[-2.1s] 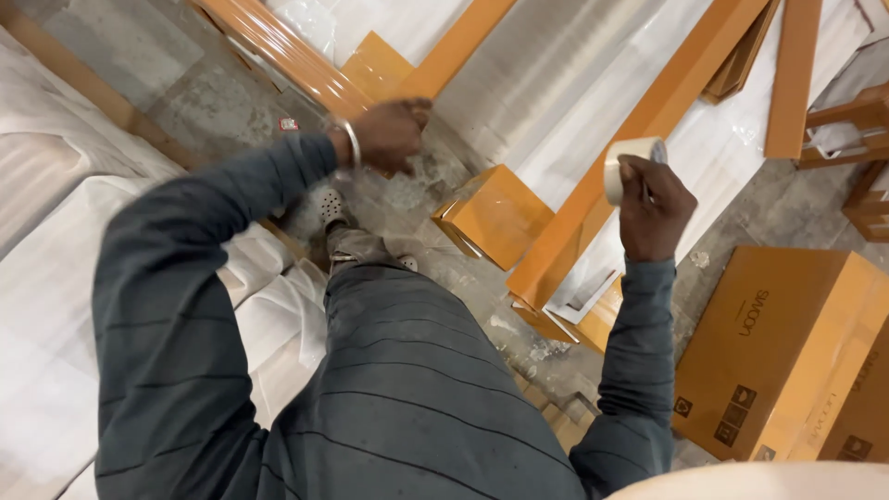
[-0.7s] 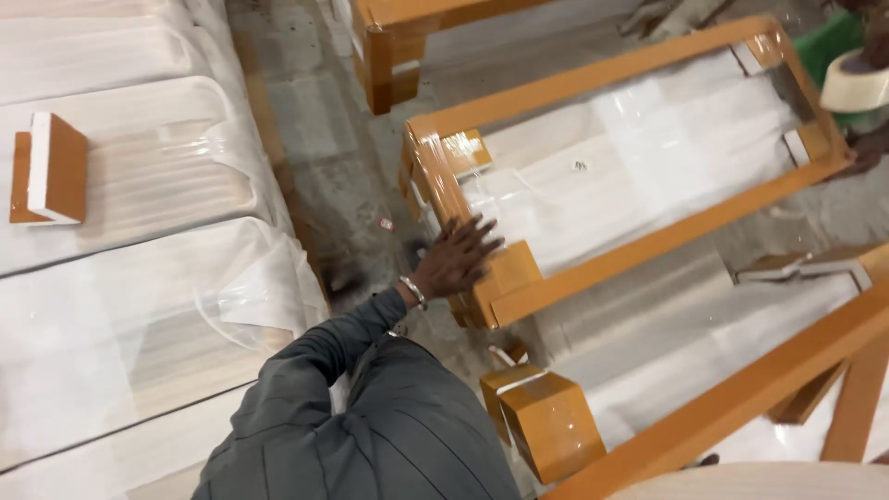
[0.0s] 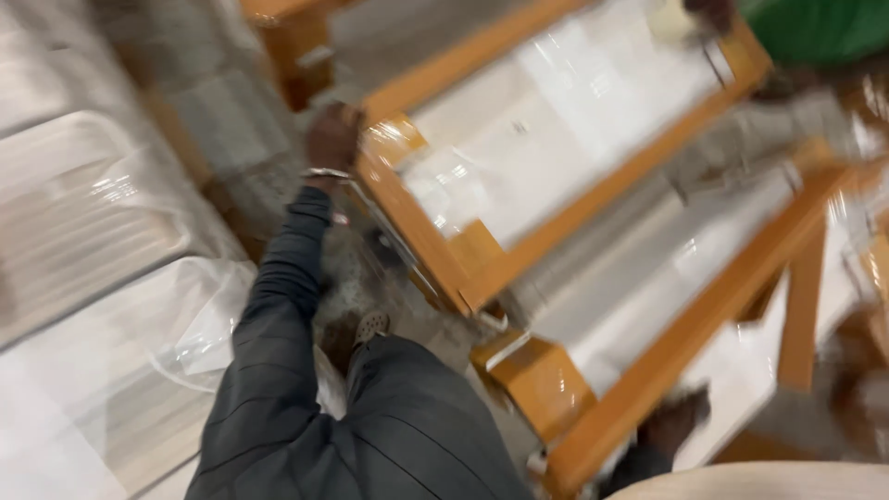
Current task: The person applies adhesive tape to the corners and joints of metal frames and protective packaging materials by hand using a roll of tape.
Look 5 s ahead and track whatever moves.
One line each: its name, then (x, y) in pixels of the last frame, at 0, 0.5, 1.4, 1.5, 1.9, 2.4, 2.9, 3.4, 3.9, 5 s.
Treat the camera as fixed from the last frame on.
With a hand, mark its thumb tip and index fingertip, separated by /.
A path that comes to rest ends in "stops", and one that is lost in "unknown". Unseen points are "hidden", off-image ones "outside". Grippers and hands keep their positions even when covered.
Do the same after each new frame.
long orange cardboard edge protector: (702, 317) (683, 371) (653, 388) (654, 389) (659, 392) (675, 402) (679, 400) (694, 408) (691, 409) (735, 414)
left hand: (355, 106)/(345, 106) (344, 94)/(339, 88) (340, 83)/(332, 83) (340, 83)/(332, 83) (336, 79)/(331, 76) (333, 78)/(328, 73) (326, 76)/(321, 75) (326, 80)/(324, 75) (328, 79)/(325, 74) (328, 145)/(300, 115)
right hand: (730, 229)/(754, 209) (585, 438)/(613, 440) (551, 420)/(588, 429) (549, 419)/(585, 426) (560, 408)/(593, 420) (555, 410)/(593, 421) (555, 407)/(597, 418) (558, 406)/(597, 415) (556, 402)/(591, 410) (655, 368)/(678, 369)

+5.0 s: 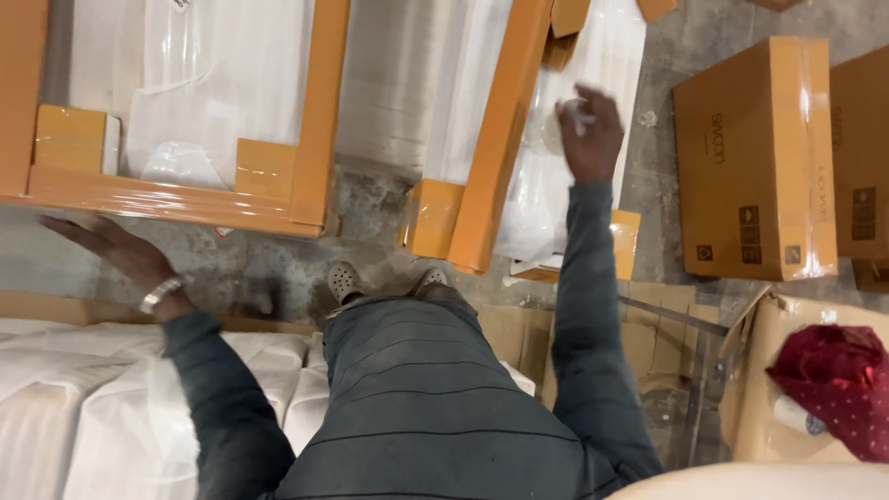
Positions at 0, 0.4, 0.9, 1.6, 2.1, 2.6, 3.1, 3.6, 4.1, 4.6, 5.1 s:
short orange cardboard edge protector: (569, 14) outside outside (409, 203) (496, 246) (552, 265) (597, 294) (573, 267) (628, 304) (620, 304) hidden
orange foam-lined corner cap: (621, 244) (621, 244) (621, 244) (621, 244) (621, 244) (621, 244) (621, 244) (621, 244) (621, 244) (621, 244) (827, 320)
left hand: (92, 220)/(45, 220) (226, 293)/(199, 294) (246, 244)/(207, 239) (401, 237)/(361, 146) (481, 269)/(470, 220) (521, 283)/(503, 237) (402, 215)/(389, 184) (355, 198)/(361, 186) (425, 233)/(422, 220) (505, 266)/(474, 236) (659, 320)/(690, 276)
right hand: (555, 108)/(575, 87) (547, 40)/(560, 10) (661, 12)/outside (506, 218)/(507, 189) (503, 278)/(500, 241) (535, 296)/(554, 270) (570, 294)/(594, 291) (543, 273)/(576, 260) (604, 306)/(626, 283) (596, 315)/(619, 283) (585, 297)/(602, 264)

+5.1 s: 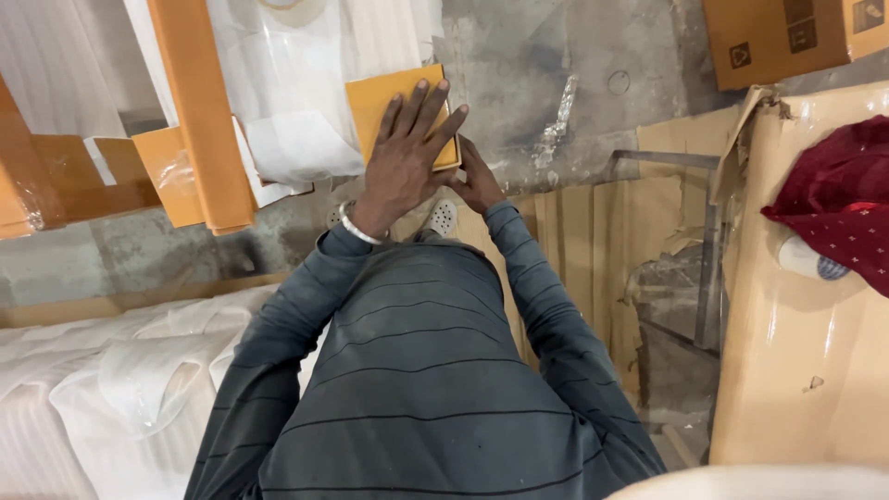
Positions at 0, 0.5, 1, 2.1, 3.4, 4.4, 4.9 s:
orange foam-lined corner cap: (400, 118) (398, 113) (387, 136) (390, 132) (390, 141) stops
left hand: (459, 183)/(464, 111) (450, 174)/(457, 113) (424, 200)/(449, 139) (430, 183)/(452, 131) (421, 173)/(445, 127) (438, 176)/(448, 133) (442, 176)/(450, 132)
right hand: (440, 178)/(446, 130) (457, 139)/(424, 141) (455, 132)/(419, 136) (450, 139)/(433, 137) (440, 178)/(454, 147) (459, 173)/(474, 148) (458, 174)/(473, 151)

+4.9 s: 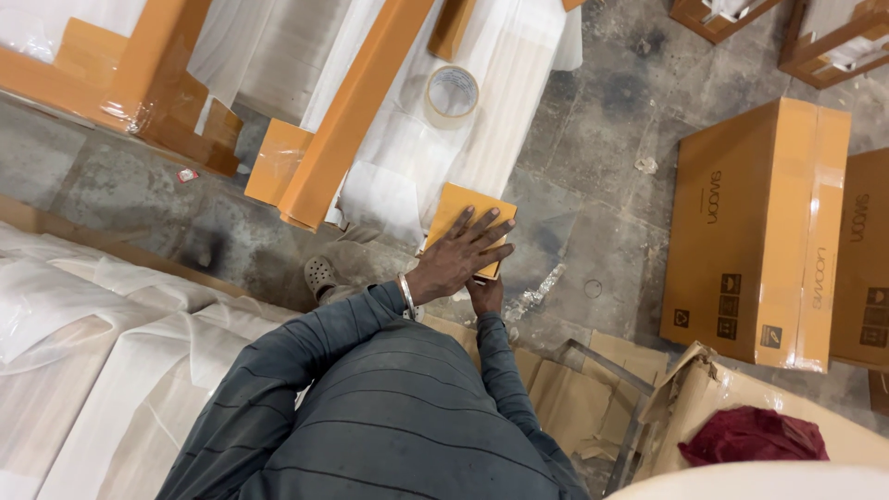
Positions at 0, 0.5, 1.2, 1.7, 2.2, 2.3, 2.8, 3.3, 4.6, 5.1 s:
short orange cardboard edge protector: (450, 28) (450, 28) (450, 28) (450, 28) (450, 28) (450, 28) hidden hidden (571, 14) outside
thick pale tape roll: hidden hidden hidden hidden (631, 99) (631, 99) (572, 144) (441, 280) (292, 291) (305, 287)
orange foam-lined corner cap: (469, 229) (470, 234) (470, 231) (473, 234) (475, 232) (474, 238) (480, 239) (496, 241) (562, 250) (562, 250)
left hand: (484, 272)/(512, 247) (481, 271)/(514, 250) (486, 269)/(516, 248) (476, 264)/(519, 251) (480, 258)/(523, 246) (479, 261)/(522, 247) (487, 264)/(527, 252) (505, 288)/(541, 250) (311, 309)/(275, 312) (330, 303)/(298, 301)
right hand: (464, 272)/(481, 260) (463, 276)/(482, 258) (460, 274)/(477, 255) (523, 223)/(529, 211) (605, 152)/(608, 158) (619, 135)/(618, 146) (563, 169)/(567, 160) (454, 285)/(465, 266) (567, 50)/(590, 37) (629, 28)/(628, 2)

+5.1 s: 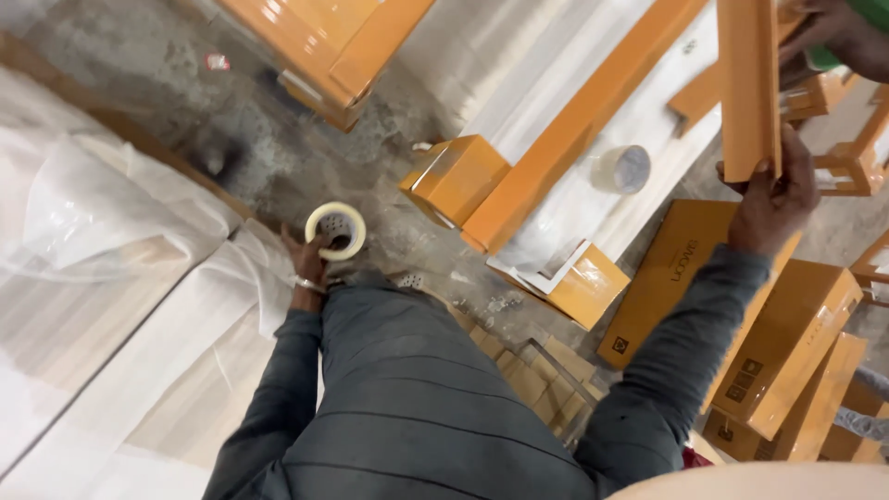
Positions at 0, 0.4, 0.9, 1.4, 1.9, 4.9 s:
long orange cardboard edge protector: (590, 111) (590, 111) (590, 111) (590, 111) (590, 111) (626, 126)
short orange cardboard edge protector: (749, 83) (422, 178) (403, 173) (407, 176) (404, 172) hidden
thick pale tape roll: (335, 231) (322, 222) (309, 218) (333, 132) (348, 120) hidden
left hand: (322, 237)/(285, 219) (329, 229)/(294, 213) (341, 226)/(307, 202) (379, 161)/(369, 123) (382, 163)/(374, 127) unknown
right hand: (769, 149)/(781, 126) (457, 178)/(447, 171) (429, 193)/(421, 182) (431, 198)/(429, 190) (429, 209)/(430, 202) (656, 103)/(654, 100)

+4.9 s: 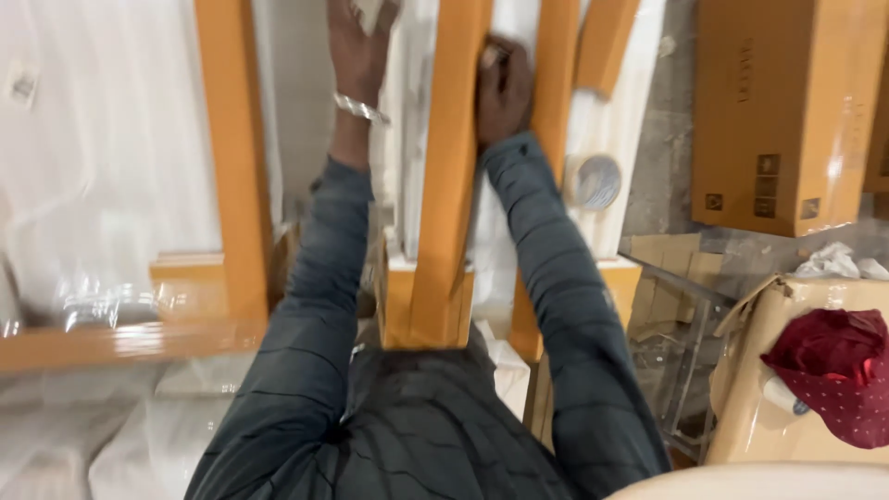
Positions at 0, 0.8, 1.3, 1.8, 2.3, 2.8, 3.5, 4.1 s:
long orange cardboard edge protector: (451, 153) (435, 186) (424, 139) (416, 101) (386, 193) (366, 196) (371, 196) (355, 227)
right hand: (486, 58)/(487, 44) (425, 198)/(469, 144) (355, 320)/(342, 286) (356, 316)/(341, 283) (373, 331)/(372, 290) (364, 312)/(352, 304) (362, 318)/(355, 314) (316, 363)/(306, 292)

